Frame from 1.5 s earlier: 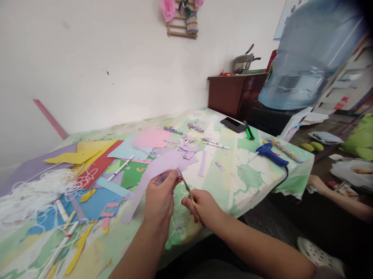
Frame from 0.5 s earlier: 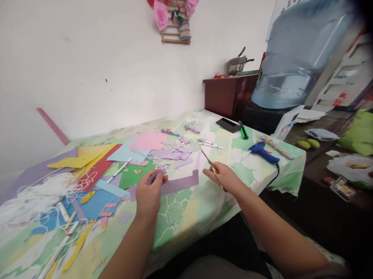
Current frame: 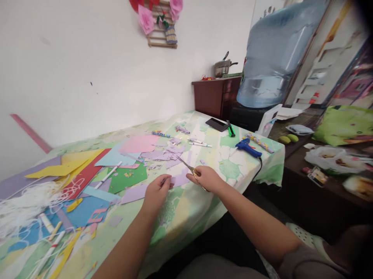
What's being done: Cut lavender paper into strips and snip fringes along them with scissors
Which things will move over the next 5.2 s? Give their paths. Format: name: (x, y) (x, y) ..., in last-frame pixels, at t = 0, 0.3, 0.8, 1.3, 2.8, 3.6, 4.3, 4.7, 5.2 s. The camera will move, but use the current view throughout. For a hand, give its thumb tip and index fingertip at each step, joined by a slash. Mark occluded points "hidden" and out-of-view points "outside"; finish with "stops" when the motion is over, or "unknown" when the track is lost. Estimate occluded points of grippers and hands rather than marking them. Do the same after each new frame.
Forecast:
gold-handled scissors: (193, 171) (199, 179) (196, 203) (197, 197) (161, 166) (162, 176) stops
small lavender paper strip: (170, 182) (170, 184) (191, 213) (179, 208) (142, 174) (145, 177) (146, 178) (146, 176) (148, 178)
left hand: (171, 179)/(172, 177) (175, 183)/(174, 181) (199, 221)/(200, 209) (185, 221)/(185, 210) (147, 172)/(142, 175) (147, 174)/(151, 177) (150, 177)/(153, 179) (147, 174)/(149, 176) (150, 177)/(152, 179)
right hand: (187, 175)/(197, 179) (192, 187)/(202, 189) (193, 219)/(201, 212) (185, 216)/(192, 211) (158, 175)/(169, 172) (160, 185)/(170, 181) (160, 186)/(170, 181) (162, 184)/(171, 180) (160, 186)/(170, 182)

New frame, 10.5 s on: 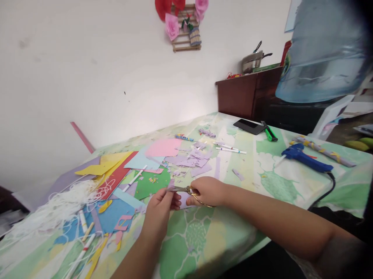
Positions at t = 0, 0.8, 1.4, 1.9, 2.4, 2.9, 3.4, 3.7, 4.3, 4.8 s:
gold-handled scissors: (189, 190) (189, 188) (189, 190) (189, 189) (189, 190) (191, 183) (192, 182) (192, 183) (195, 170) (195, 170)
small lavender paper strip: (171, 186) (173, 187) (165, 192) (173, 189) (170, 189) (170, 187) (166, 193) (167, 187) (183, 191) (185, 190)
left hand: (174, 189)/(178, 194) (176, 190)/(179, 193) (166, 188)/(170, 193) (175, 191)/(179, 196) (174, 189)/(176, 190) (172, 187)/(173, 185) (166, 187)/(169, 189) (167, 190)/(168, 195) (184, 195)/(184, 203) (184, 194)/(184, 202)
right hand: (187, 203)/(197, 196) (186, 202)/(198, 195) (188, 204)/(197, 196) (187, 202)/(196, 197) (188, 202)/(197, 196) (187, 194)/(197, 192) (187, 190)/(198, 191) (187, 193)/(198, 192) (187, 186)/(192, 184) (189, 186)/(194, 183)

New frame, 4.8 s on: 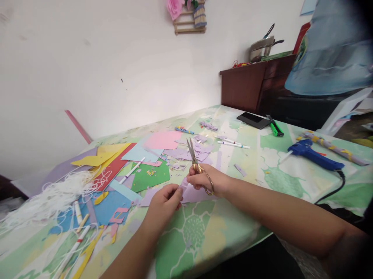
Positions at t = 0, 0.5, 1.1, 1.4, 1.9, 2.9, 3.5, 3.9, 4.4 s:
gold-handled scissors: (195, 164) (194, 167) (190, 180) (188, 184) stops
small lavender paper strip: (184, 184) (180, 182) (166, 174) (171, 175) (172, 176) (171, 176) (176, 179) stops
left hand: (182, 189)/(183, 197) (179, 185)/(180, 192) (167, 179)/(169, 181) (170, 182)/(173, 182) (172, 183)/(174, 185) (172, 183)/(173, 185) (176, 184)/(177, 188) stops
right hand: (188, 180)/(194, 177) (187, 176)/(196, 179) (186, 194)/(198, 189) (184, 200)/(197, 192) stops

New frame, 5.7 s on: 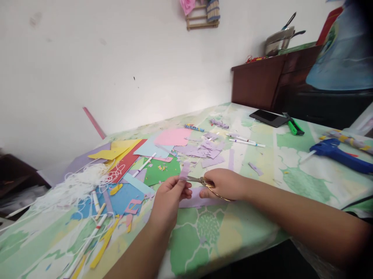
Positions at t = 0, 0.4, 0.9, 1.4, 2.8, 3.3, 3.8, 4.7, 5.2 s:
left hand: (187, 179)/(188, 181) (190, 180)/(190, 184) (190, 180)/(191, 181) (190, 181)/(190, 183) (191, 182)/(191, 185) stops

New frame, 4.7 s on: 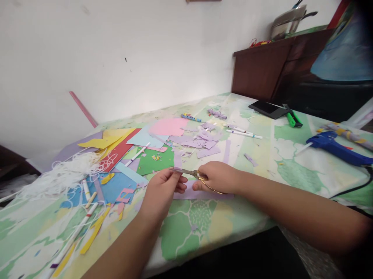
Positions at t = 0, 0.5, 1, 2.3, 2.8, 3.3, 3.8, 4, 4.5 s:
gold-handled scissors: (196, 174) (197, 173) (196, 173) (199, 165) (230, 127) (226, 130) (213, 140) (217, 138) (218, 137)
large lavender paper sheet: (190, 193) (190, 193) (190, 193) (190, 193) (190, 193) (195, 189) (210, 187) (179, 192) (204, 193)
small lavender paper strip: (178, 162) (178, 163) (176, 159) (157, 156) (197, 128) hidden hidden hidden hidden
left hand: (182, 170)/(184, 176) (181, 172)/(184, 176) (180, 170)/(183, 175) (162, 160)/(164, 162) (194, 132)/(194, 128) (193, 203)/(188, 187) (211, 191)/(205, 175) (227, 193)/(217, 180) (218, 178)/(214, 178)
right hand: (194, 187)/(205, 184) (193, 185)/(206, 184) (193, 185)/(207, 184) (197, 176)/(211, 175) (224, 126)/(226, 140) (217, 132)/(225, 141) (207, 147)/(218, 151) (210, 143)/(218, 147) (212, 143)/(220, 147)

